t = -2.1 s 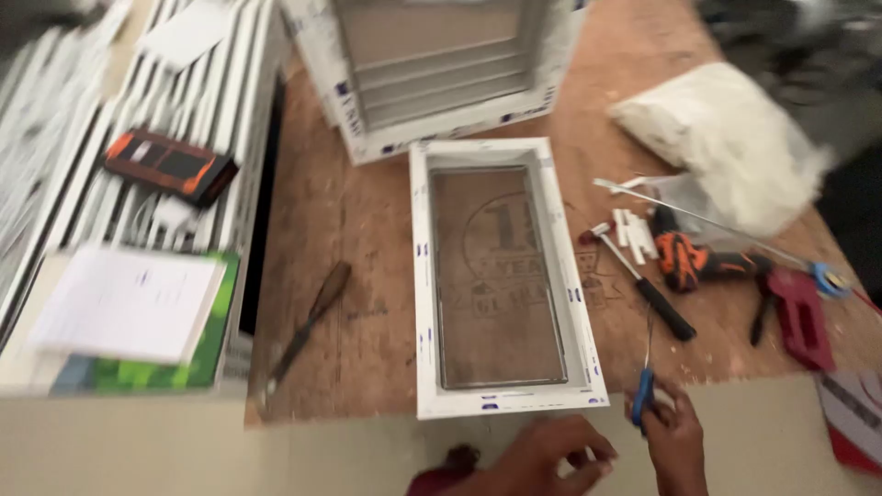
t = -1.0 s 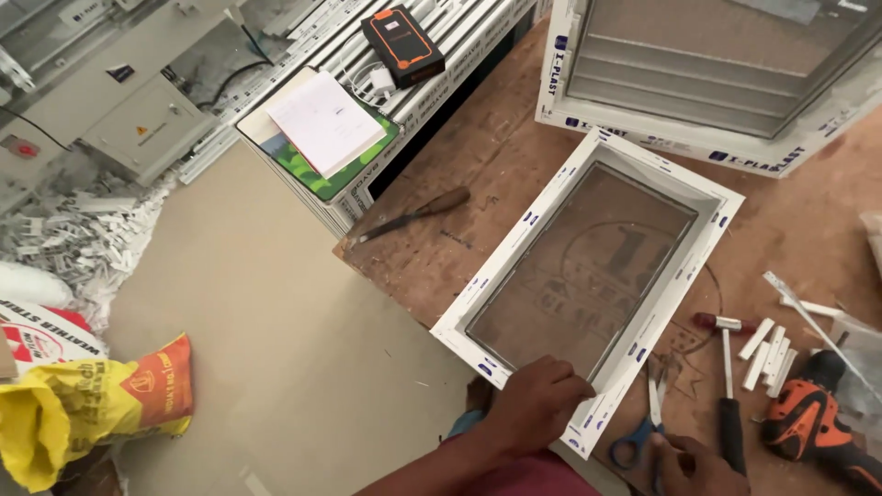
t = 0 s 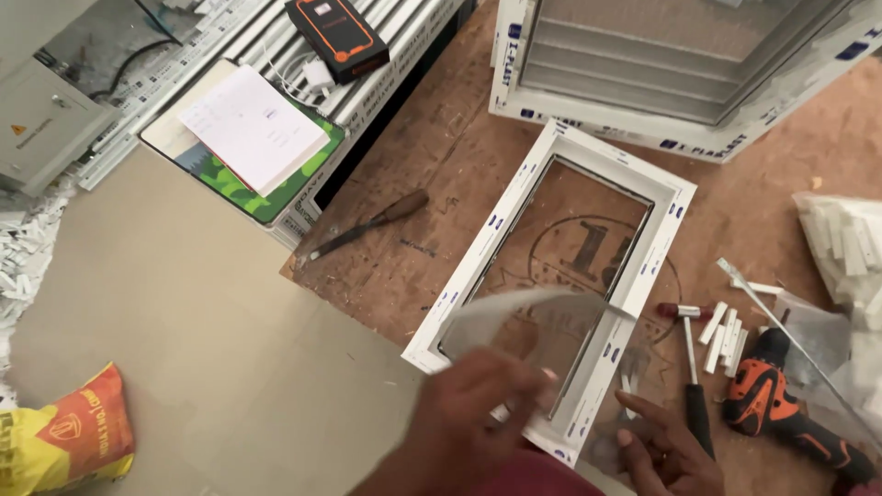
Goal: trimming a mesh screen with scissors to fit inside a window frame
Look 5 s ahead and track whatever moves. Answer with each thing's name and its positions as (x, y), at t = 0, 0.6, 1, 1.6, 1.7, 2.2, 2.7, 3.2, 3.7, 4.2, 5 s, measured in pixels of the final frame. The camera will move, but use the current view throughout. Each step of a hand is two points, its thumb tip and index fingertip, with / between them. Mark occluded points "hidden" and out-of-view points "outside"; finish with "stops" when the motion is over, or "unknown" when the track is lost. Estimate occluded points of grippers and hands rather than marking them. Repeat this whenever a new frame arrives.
grey mesh screen piece: (544, 344) (571, 335) (574, 344) (648, 395) (644, 388) (705, 400) (709, 400) (645, 382) (639, 365) (630, 359) (619, 286)
left hand: (546, 411)/(550, 391) (541, 388)/(494, 304) (476, 298)/(473, 286) (545, 340)/(549, 301) (563, 356)/(567, 288) (564, 381)/(606, 302) (551, 397)/(625, 334) (524, 391)/(604, 334) (520, 398)/(615, 361) (512, 386)/(579, 331) (503, 376)/(498, 352)
right hand: (624, 437)/(631, 400) (629, 427)/(659, 378) (651, 414)/(682, 366) (742, 410)/(763, 403) (757, 428)/(759, 427) (853, 421)/(778, 395) (858, 351)/(821, 340) (691, 332)/(685, 319) (641, 314)/(591, 340) (733, 339)/(706, 323) (729, 232)/(791, 224)

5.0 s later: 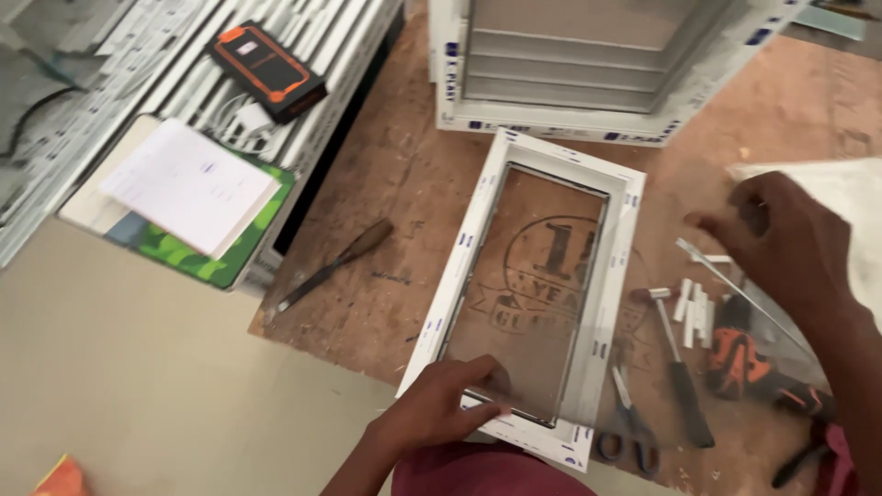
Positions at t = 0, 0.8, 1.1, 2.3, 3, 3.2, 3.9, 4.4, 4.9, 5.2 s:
grey mesh screen piece: (606, 310) (552, 281) (541, 271) (523, 272) (543, 278) (560, 287) (570, 293) stops
left hand: (507, 420)/(497, 393) (468, 377)/(453, 361) (459, 371)/(449, 355) (452, 357)/(434, 334) (463, 358)/(441, 345) (467, 359)/(445, 356) (462, 358)/(454, 351) stops
right hand: (695, 227)/(751, 212) (623, 179)/(656, 168) (579, 175)/(605, 164) (530, 180)/(538, 156) (589, 378)/(641, 348) (599, 425)/(633, 406) (614, 424)/(621, 420) (614, 426)/(618, 421) (605, 436)/(614, 407) (606, 430)/(617, 406)

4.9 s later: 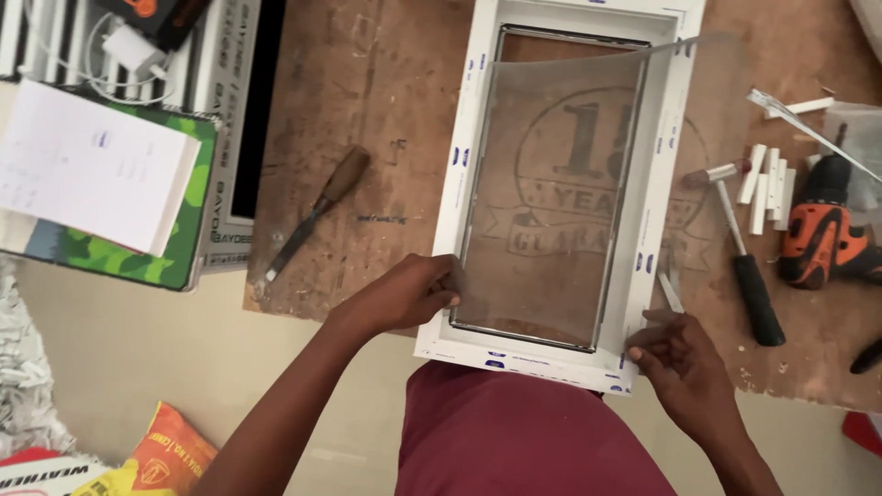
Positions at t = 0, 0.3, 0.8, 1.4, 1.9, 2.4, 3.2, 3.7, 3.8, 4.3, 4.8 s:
grey mesh screen piece: (586, 196) (590, 197) (591, 191) (590, 194) (589, 194) (589, 196) (581, 198) (591, 207) (593, 213) (601, 216) (592, 217)
left hand: (455, 300)/(450, 289) (456, 300)/(450, 290) (468, 282)/(464, 278) (463, 289)/(457, 277) (456, 288)/(445, 290) (454, 317)/(455, 284) (454, 307)/(456, 294) stops
right hand: (636, 354)/(647, 321) (638, 347)/(652, 318) (665, 346)/(657, 334) (639, 346)/(642, 335) (628, 352)/(632, 332) (629, 353)/(639, 339) (627, 352)/(640, 340) (624, 354)/(639, 344) (625, 356)/(644, 344) (626, 358)/(656, 328) (628, 368)/(656, 329)

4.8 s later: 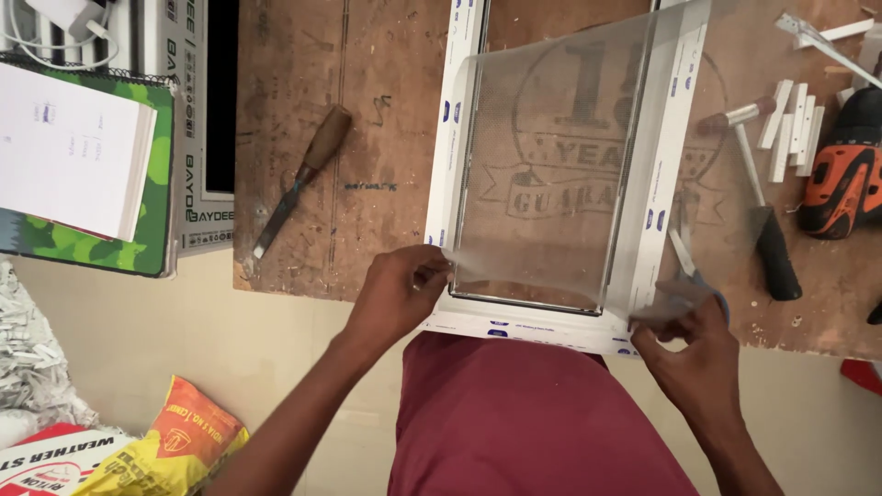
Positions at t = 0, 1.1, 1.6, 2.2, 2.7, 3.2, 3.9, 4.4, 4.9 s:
blue-handled scissors: (690, 271) (690, 271) (694, 282) (691, 314) (737, 358) (759, 404) (703, 388) (690, 398) (716, 406)
grey mesh screen piece: (599, 168) (617, 251) (616, 273) (633, 291) (646, 286) (642, 282) (688, 324) (712, 347) (700, 378)
left hand: (447, 276)/(449, 266) (657, 371)/(648, 356) (677, 369)/(666, 313) (733, 369)/(717, 303) (755, 370)/(733, 297) (776, 389)/(766, 321) (829, 428)/(814, 365) (813, 465)/(818, 397) outside/(829, 471)
right hand: (637, 330)/(668, 288) (684, 382)/(714, 325) (697, 342)/(722, 324) (714, 368)/(710, 349) (716, 416)/(714, 401) (722, 461)/(735, 442) (680, 482)/(696, 424) (667, 480)/(696, 428) (690, 463)/(715, 428)

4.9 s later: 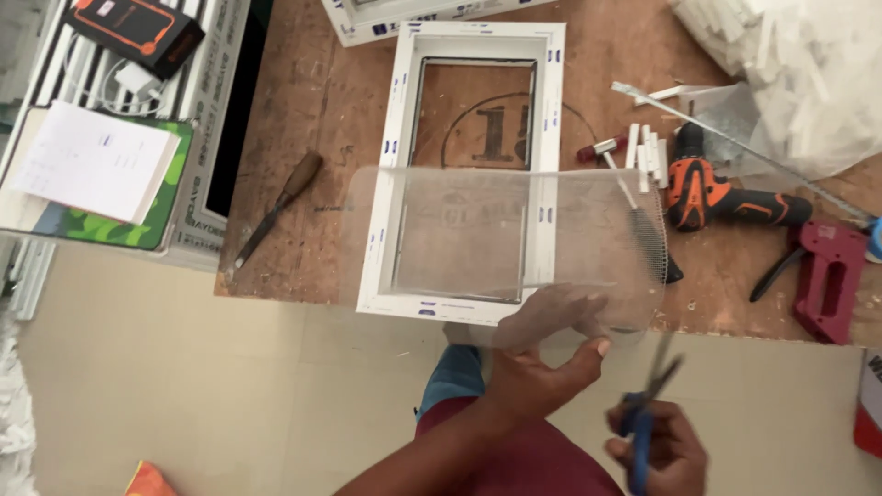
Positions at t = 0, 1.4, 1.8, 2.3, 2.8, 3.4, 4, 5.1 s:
blue-handled scissors: (645, 402) (758, 331) (678, 310) (637, 315) (627, 328) (657, 387) (633, 406) (627, 404)
grey mesh screen piece: (507, 251) (517, 181) (513, 230) (514, 265) (511, 270) (530, 269) (543, 269) (555, 280)
left hand: (601, 343)/(597, 299) (486, 298)/(524, 252) (463, 307)/(503, 272) (435, 346)/(472, 313) (537, 348)/(549, 349) (599, 356)/(599, 350) (628, 353)/(624, 348) (622, 352)/(622, 353)
right hand: (612, 441)/(633, 408) (706, 366)/(711, 337) (649, 329)/(644, 328) (604, 337)/(615, 334) (592, 356)/(598, 350) (637, 410)/(634, 407) (605, 432)/(620, 435) (601, 428)/(611, 432)

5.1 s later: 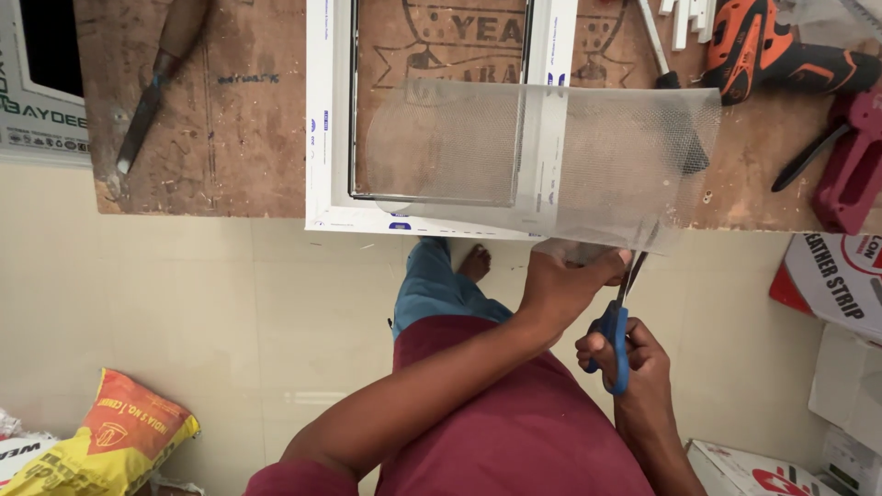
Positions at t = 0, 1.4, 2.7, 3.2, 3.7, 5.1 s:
grey mesh screen piece: (544, 165) (564, 157) (564, 158) (555, 170) (555, 160) (542, 146)
left hand: (625, 255)/(620, 252) (627, 261)/(626, 263) (627, 263)/(626, 261) (622, 261)/(620, 257) (637, 249)/(639, 236) (639, 245)/(633, 240)

